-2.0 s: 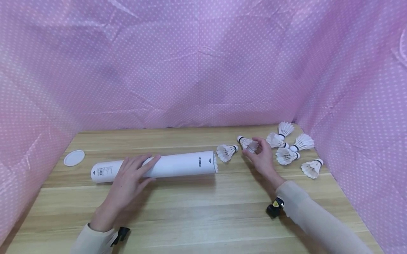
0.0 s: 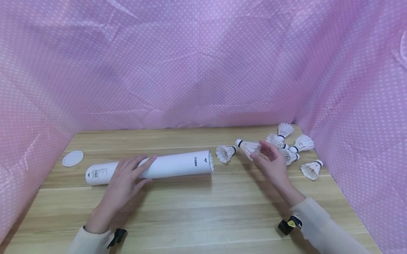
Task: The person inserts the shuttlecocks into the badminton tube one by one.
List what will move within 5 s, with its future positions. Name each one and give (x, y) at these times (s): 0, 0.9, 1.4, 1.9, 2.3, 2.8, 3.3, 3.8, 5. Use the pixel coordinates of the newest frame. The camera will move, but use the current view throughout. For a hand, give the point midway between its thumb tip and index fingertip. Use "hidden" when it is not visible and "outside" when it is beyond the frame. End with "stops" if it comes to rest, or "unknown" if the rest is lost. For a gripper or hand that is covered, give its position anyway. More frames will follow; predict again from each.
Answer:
white feather shuttlecock: (249, 148) (233, 159) (227, 164) (222, 164) (221, 165) stops
right hand: (256, 149) (245, 162) (235, 165) (226, 165) (223, 165) (222, 165) (219, 166) (221, 165) (218, 164)

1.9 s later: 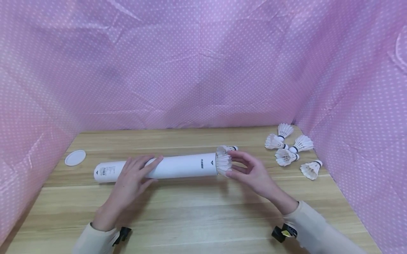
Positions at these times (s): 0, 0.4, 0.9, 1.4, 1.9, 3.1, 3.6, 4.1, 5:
white feather shuttlecock: (223, 163) (222, 164) (221, 164) (222, 164) (220, 164) (219, 164) (219, 162) (216, 164) (213, 164)
right hand: (227, 164) (223, 164) (223, 164) (220, 165) (222, 164) (218, 163) (218, 161) (219, 162) (228, 157)

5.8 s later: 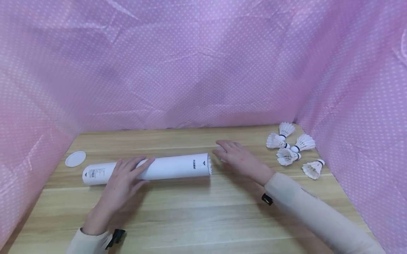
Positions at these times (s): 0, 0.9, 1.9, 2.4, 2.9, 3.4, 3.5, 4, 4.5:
white feather shuttlecock: (222, 155) hidden hidden hidden (252, 149) (259, 148) (260, 148) (255, 154) (245, 160)
right hand: (218, 156) (219, 158) (233, 153) (240, 152) (246, 151) (254, 146) (255, 146) (256, 149) (249, 154)

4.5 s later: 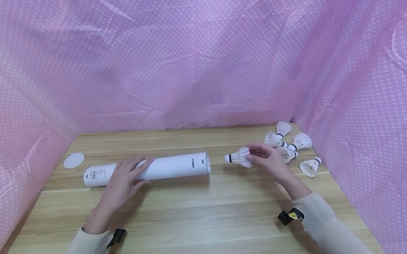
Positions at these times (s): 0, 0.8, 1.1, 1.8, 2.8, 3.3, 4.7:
white feather shuttlecock: (239, 157) (222, 162) (219, 163) (215, 163) stops
right hand: (247, 153) (228, 157) (223, 158) (217, 160) (214, 161) stops

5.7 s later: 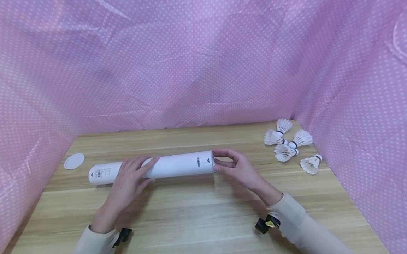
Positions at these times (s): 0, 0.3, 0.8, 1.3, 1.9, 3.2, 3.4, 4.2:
right hand: (212, 161) (213, 165) (233, 168) (267, 169) (293, 168) (307, 168) (307, 168) (313, 161)

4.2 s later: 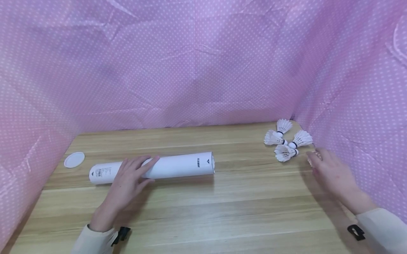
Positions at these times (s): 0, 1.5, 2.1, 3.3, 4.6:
white feather shuttlecock: (314, 158) (271, 156) (242, 161) (222, 163) (221, 164)
right hand: (313, 162) (283, 160) (254, 164) (225, 165) (220, 165)

